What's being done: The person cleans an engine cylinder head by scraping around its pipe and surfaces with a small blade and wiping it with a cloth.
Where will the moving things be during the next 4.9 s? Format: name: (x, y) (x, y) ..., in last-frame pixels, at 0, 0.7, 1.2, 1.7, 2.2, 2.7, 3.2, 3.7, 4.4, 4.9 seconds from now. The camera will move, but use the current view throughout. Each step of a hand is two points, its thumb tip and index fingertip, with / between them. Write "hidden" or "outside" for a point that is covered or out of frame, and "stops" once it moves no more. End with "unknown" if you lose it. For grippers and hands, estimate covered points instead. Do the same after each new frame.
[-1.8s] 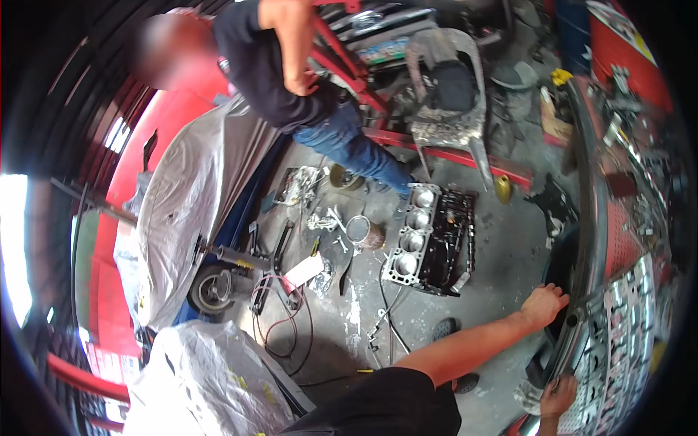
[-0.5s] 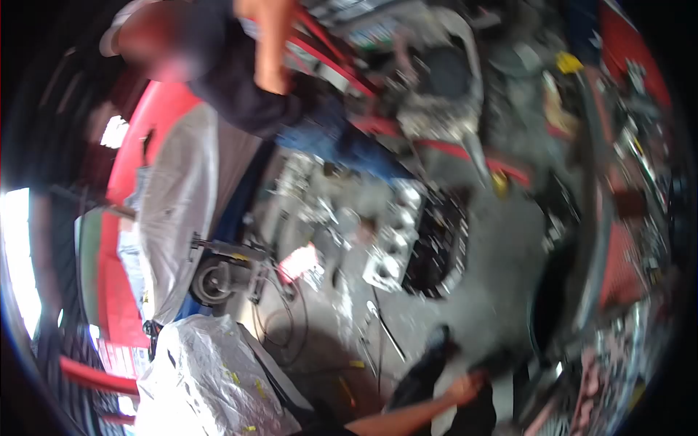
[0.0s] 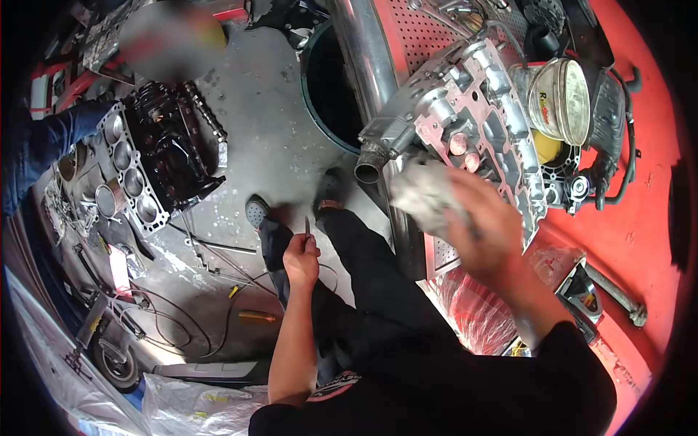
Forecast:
small metal scraper blade: (308, 227) (294, 233) (367, 196) (363, 177) (368, 175) (362, 173) (376, 168) (369, 172) (381, 171) (368, 174)
dirty white cloth: (423, 194) (374, 291) (409, 220) stops
left hand: (310, 238)/(312, 238) (300, 245)/(304, 242) (372, 202)/(368, 205) (367, 186)/(357, 194) (373, 181)/(366, 191) (364, 187)/(360, 197) (376, 176)/(380, 193) (375, 180)/(387, 194) (375, 183)/(390, 200) (370, 184)/(373, 200)
right hand: (446, 213)/(441, 189) (382, 304)/(373, 290) (408, 225)/(413, 208) (414, 224)/(419, 210) (415, 225)/(422, 213) (414, 224)/(422, 212) (411, 226)/(420, 211) stops

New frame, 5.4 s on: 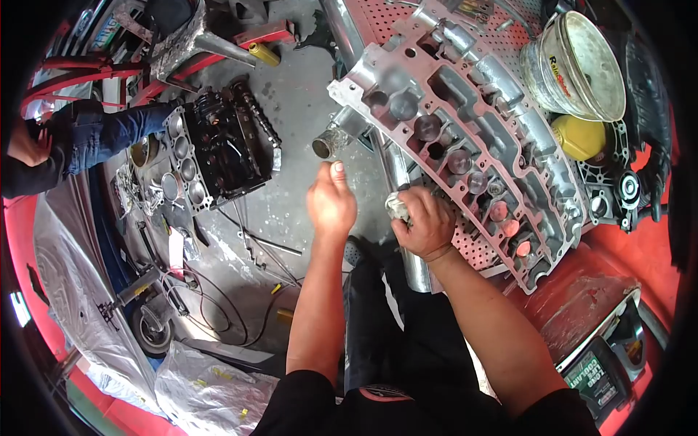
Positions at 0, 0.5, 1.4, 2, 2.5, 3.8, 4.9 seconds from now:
small metal scraper blade: (333, 156) (346, 150) hidden hidden (310, 140) hidden (279, 293)
dirty white cloth: (397, 206) (398, 206) (331, 150) (349, 158) (375, 211) (317, 152) (349, 232)
left hand: (335, 165)/(336, 181) (340, 158)/(341, 173) (314, 265)/(311, 275) (300, 265)/(302, 277) (295, 139)/(288, 144) (286, 277)/(288, 289) (276, 295)/(283, 304)
right hand: (400, 218)/(402, 196) (400, 214)/(401, 193) (346, 166)/(338, 142) (351, 173)/(344, 142) (385, 222)/(372, 198) (322, 172)/(312, 136) (314, 100)/(320, 95)

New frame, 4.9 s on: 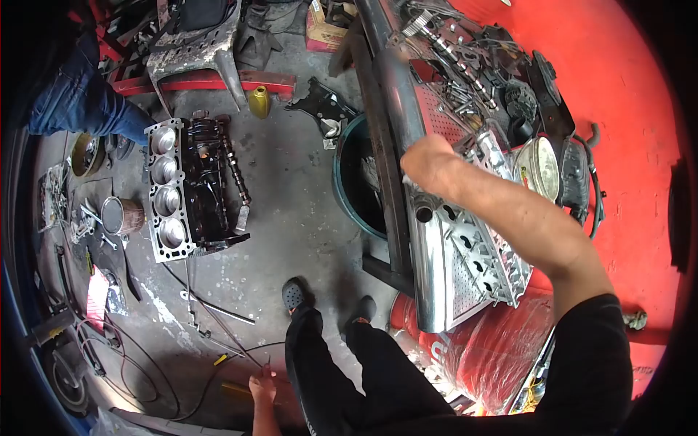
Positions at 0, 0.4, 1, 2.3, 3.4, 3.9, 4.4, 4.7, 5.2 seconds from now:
small metal scraper blade: (268, 363) (308, 321) (409, 198) (400, 236) (414, 217) (416, 216) (422, 211) (418, 211) (412, 219)
dirty white cloth: (418, 282) (413, 301) (429, 268) (430, 267) (435, 268) (436, 267) (440, 277) (440, 270) (440, 265)
left hand: (266, 364)/(273, 374) (323, 300)/(329, 309) (403, 194)/(389, 197) (401, 238)/(393, 248) (421, 224)/(407, 232) (421, 223)/(415, 236) (423, 217)/(431, 230) (423, 218)/(428, 232) (411, 225)/(398, 229)
right hand: (427, 176)/(422, 173) (422, 306)/(422, 295) (435, 284)/(436, 274) (432, 285)/(437, 272) (438, 284)/(442, 275) stops

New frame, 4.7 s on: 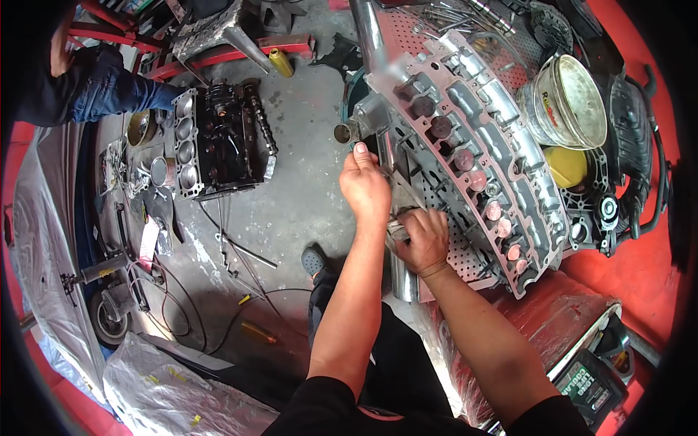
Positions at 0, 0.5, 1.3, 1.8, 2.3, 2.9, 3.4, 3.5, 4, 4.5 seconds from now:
small metal scraper blade: (359, 136) (349, 145) (341, 141) (346, 140) (340, 140) (348, 142) (341, 142) (346, 144) (346, 143) (340, 146)
left hand: (364, 143)/(380, 163) (343, 150)/(333, 156) (335, 145)/(330, 146) (338, 146)/(330, 147) (338, 145)/(332, 146) (339, 149)/(335, 159) (339, 148)/(338, 160) (340, 148)/(338, 160) (343, 149)/(340, 159) (334, 148)/(335, 161)

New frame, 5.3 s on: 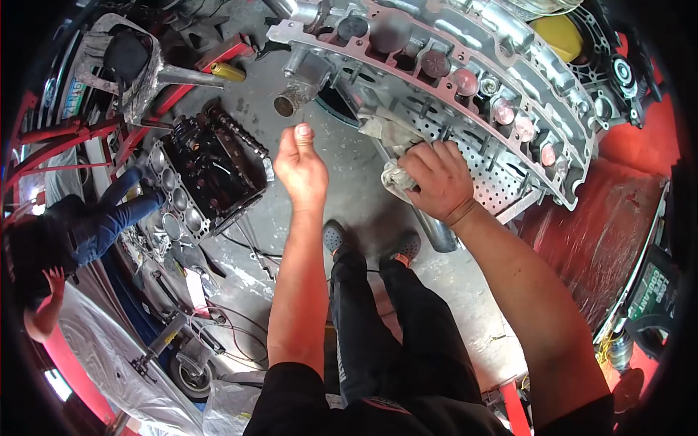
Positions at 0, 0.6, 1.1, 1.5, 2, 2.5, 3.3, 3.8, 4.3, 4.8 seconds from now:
small metal scraper blade: (303, 117) (303, 108) hidden hidden hidden (301, 127) (310, 101) (334, 104) hidden hidden
dirty white cloth: (396, 153) (393, 151) (390, 144) (316, 188) (322, 149) (366, 173) (356, 152) (358, 154) (361, 157) (307, 197)
left hand: (300, 122)/(312, 137) (304, 114)/(319, 129) (294, 232)/(292, 244) (284, 325)/(287, 334) (288, 262)/(300, 262) (310, 134)/(317, 129) (316, 105)/(332, 103) (318, 116)/(326, 114) (285, 225)/(288, 216) (275, 285)/(281, 274)
right hand: (405, 181)/(407, 163) (403, 179)/(403, 161) (399, 173)/(395, 153) (331, 184)/(328, 166) (350, 165)/(336, 145) (387, 186)/(368, 178) (387, 184)/(371, 159) (377, 182)/(363, 156) (374, 183)/(361, 156) (296, 184)/(292, 195)

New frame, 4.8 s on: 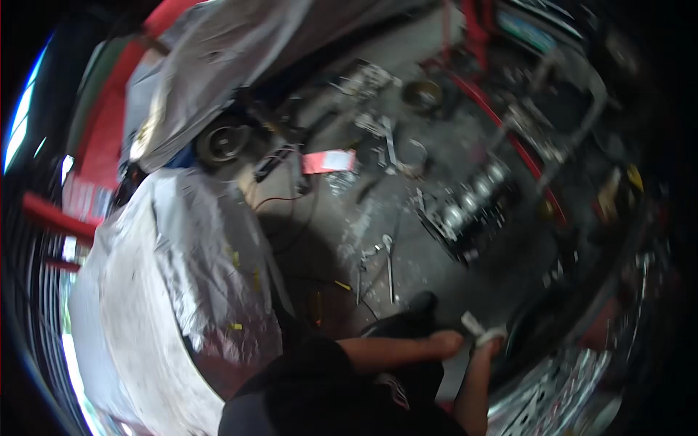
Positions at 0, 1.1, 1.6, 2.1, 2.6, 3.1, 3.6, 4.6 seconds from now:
dirty white cloth: (484, 331) (515, 367) (512, 367) (508, 376) (512, 371) (511, 370) (505, 364) (517, 393)
left hand: (454, 346)/(457, 345) (547, 352)/(540, 358) (543, 356)/(536, 361) (545, 357)/(536, 361) (545, 353)/(536, 357) (552, 333)/(560, 338) (553, 336)/(559, 339) (551, 348)/(543, 351)
right hand: (494, 325)/(483, 318) (513, 377)/(524, 378) (509, 375)/(522, 372) (499, 385)/(512, 380) (499, 380)/(509, 378) (508, 374)/(517, 369) (509, 367)/(511, 368) (522, 396)/(525, 398)

